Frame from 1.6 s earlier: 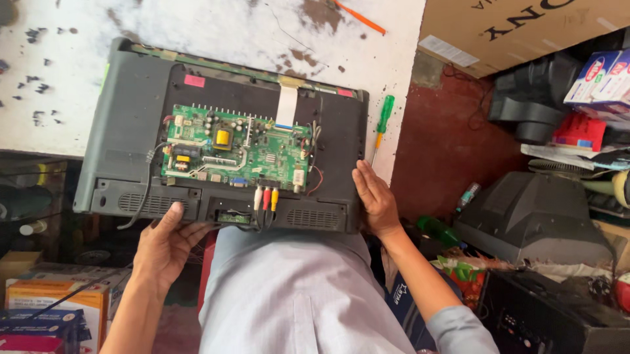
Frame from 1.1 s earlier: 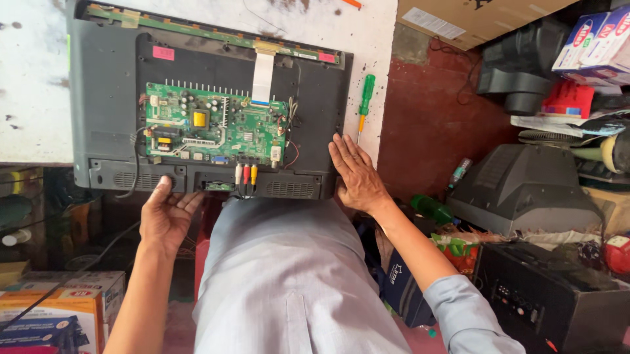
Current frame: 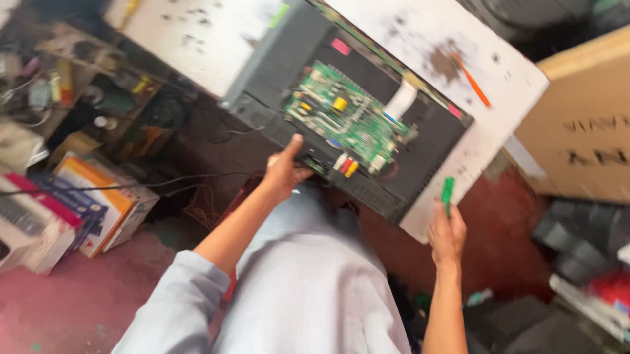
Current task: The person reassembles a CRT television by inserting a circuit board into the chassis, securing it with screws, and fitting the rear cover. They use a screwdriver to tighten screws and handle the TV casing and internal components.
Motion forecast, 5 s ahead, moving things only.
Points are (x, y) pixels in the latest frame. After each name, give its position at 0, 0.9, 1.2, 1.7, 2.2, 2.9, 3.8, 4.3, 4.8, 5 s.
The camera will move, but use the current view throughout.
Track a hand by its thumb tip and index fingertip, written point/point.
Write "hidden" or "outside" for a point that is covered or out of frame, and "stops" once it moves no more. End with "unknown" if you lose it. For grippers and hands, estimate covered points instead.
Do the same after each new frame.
black flat TV with exposed green circuit board: (346, 110) (345, 130) stops
green-handled screwdriver: (447, 200) (437, 154) (433, 154) (421, 149) (415, 150) (426, 183) (443, 184) (443, 163) (473, 201) (488, 220)
left hand: (297, 137)/(306, 149) (211, 76)/(208, 80) (231, 49)/(228, 47) (239, 44)/(238, 44) (227, 14)/(228, 8) (350, 170)/(355, 168) (247, 41)/(246, 38) (339, 134)/(342, 134) (388, 182)/(393, 180) (405, 200)/(409, 199)
right hand: (440, 206)/(434, 201) (422, 152)/(418, 158) (417, 153)/(415, 160) (404, 144)/(403, 153) (399, 144)/(398, 153) (423, 178)/(464, 169) (442, 176)/(462, 173) (447, 160)/(436, 166) (483, 202)/(468, 204) (499, 222)/(487, 220)

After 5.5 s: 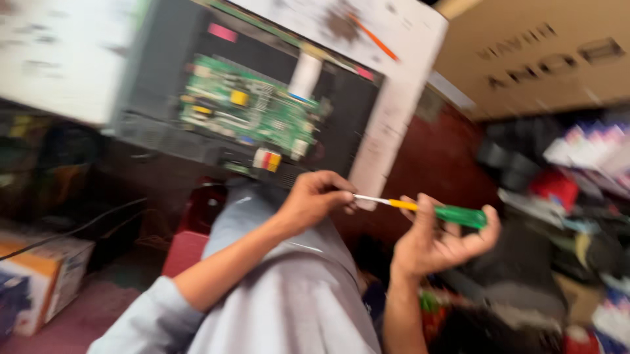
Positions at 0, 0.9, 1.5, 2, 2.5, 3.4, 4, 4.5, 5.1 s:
green-handled screwdriver: (428, 209) (463, 207) (449, 152) (440, 142) (430, 127) (415, 114) (414, 115) (412, 121) (410, 122)
small screw: hidden (390, 186) (403, 137) (403, 132) (397, 122) hidden hidden hidden hidden
left hand: (348, 195)/(350, 194) (384, 185)/(388, 186) (377, 170)/(384, 137) (377, 170)/(382, 133) (375, 168)/(380, 130) (372, 170)/(379, 128) stops
right hand: (426, 199)/(490, 211) (460, 206)/(517, 205) (441, 150)/(485, 145) (428, 144)/(467, 136) (416, 130)/(454, 119) (423, 112)/(438, 104) (427, 114)/(438, 115) (425, 108)/(439, 127) (422, 113)/(434, 127)

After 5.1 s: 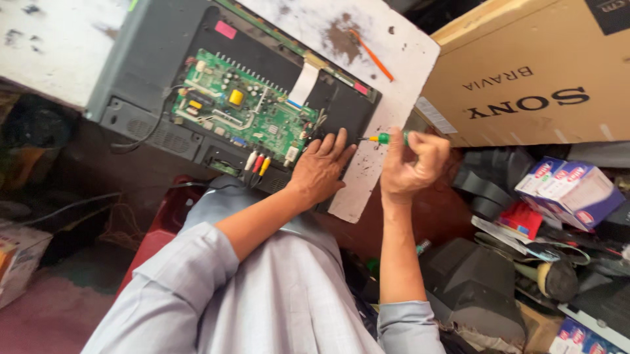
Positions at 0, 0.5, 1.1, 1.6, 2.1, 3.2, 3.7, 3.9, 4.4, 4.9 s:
green-handled screwdriver: (384, 139) (386, 136) (390, 134) (388, 130) (389, 130) (386, 125) (387, 130) (388, 130) (401, 142) (404, 146)
left hand: (343, 186)/(353, 143) (344, 186)/(354, 143) (343, 182)/(354, 140) (341, 181)/(353, 138) (340, 180)/(352, 137) (341, 177)/(353, 135) (341, 176)/(352, 135) (342, 179)/(353, 137) (346, 178)/(356, 137) (169, 73)/(168, 56)
right hand: (396, 131)/(407, 145) (401, 127)/(413, 141) (407, 130)/(417, 143) (405, 132)/(416, 138) (403, 125)/(412, 137) (402, 132)/(412, 133) (402, 126)/(411, 133) (402, 132)/(413, 132) (419, 138)/(427, 153) (418, 133)/(427, 137)

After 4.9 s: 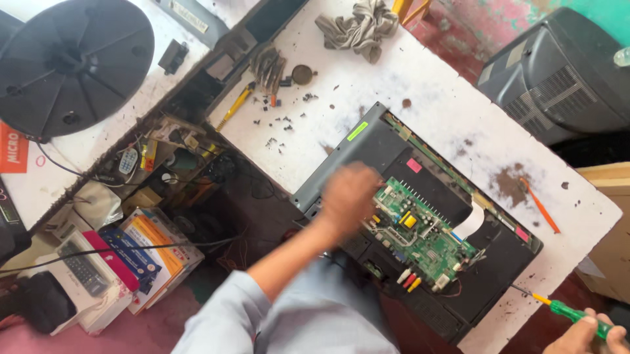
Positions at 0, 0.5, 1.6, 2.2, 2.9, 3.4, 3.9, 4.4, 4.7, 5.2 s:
green-handled screwdriver: (561, 309) (565, 305) outside outside outside outside outside outside outside outside
left hand: (365, 195)/(372, 186) (322, 80)/(321, 81) outside outside outside (489, 325)/(494, 327) (487, 325)/(494, 323) (488, 327)/(496, 323) (488, 326)/(496, 325) (493, 329)/(504, 330)
right hand: (585, 302)/(598, 312) (588, 311)/(603, 333) outside outside outside outside outside outside outside outside

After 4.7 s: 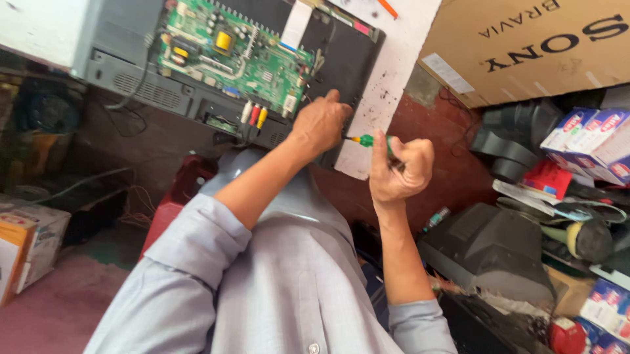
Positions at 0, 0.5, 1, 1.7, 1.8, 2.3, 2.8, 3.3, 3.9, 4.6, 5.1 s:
green-handled screwdriver: (367, 141) (368, 139) (369, 136) (364, 134) (362, 134) (370, 141) (382, 138) (386, 141) (387, 142) (381, 154) (373, 155)
left hand: (336, 125)/(343, 120) (339, 124)/(349, 121) (338, 125)/(347, 119) (337, 128)/(348, 121) (337, 126)/(347, 121) (346, 139)/(356, 127) (352, 146)/(365, 121) (357, 151)/(370, 131) (360, 150)/(374, 130) (356, 154)/(368, 139) (343, 147)/(351, 139)
right hand: (377, 130)/(393, 148) (381, 137)/(391, 148) (371, 130)/(391, 147) (373, 134)/(388, 147) (369, 131)/(385, 147) (380, 144)/(391, 153) (396, 127)/(405, 130) (394, 119)/(404, 123) (394, 125)/(406, 128) (396, 141)/(407, 146) (381, 156)/(394, 165)

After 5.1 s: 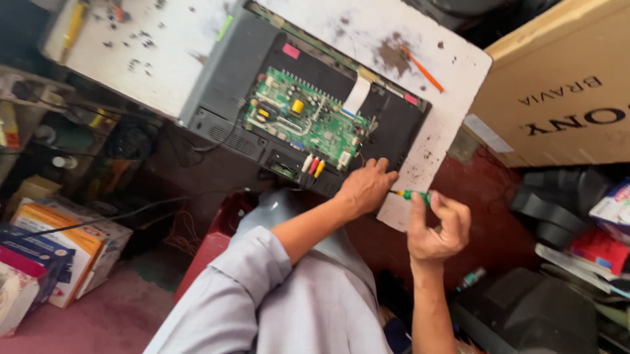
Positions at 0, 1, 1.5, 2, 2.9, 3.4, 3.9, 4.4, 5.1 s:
green-handled screwdriver: (409, 195) (417, 193) (445, 199) (469, 206) (446, 212) (447, 210) (438, 211) (422, 201) (425, 163)
left hand: (381, 185)/(389, 179) (338, 208)/(345, 202) (389, 189)/(404, 166) (398, 185)/(407, 147) (354, 180)/(332, 129) (356, 187)/(333, 136) (355, 190)/(333, 141) (289, 163)/(277, 173) (151, 95)/(138, 85)
right hand: (418, 197)/(429, 206) (426, 189)/(439, 200) (445, 199)/(484, 199) (478, 201)/(522, 196) (459, 198)/(488, 184) (456, 193)/(482, 182) (440, 196)/(463, 177) (425, 183)/(441, 172) (418, 157)/(438, 151)

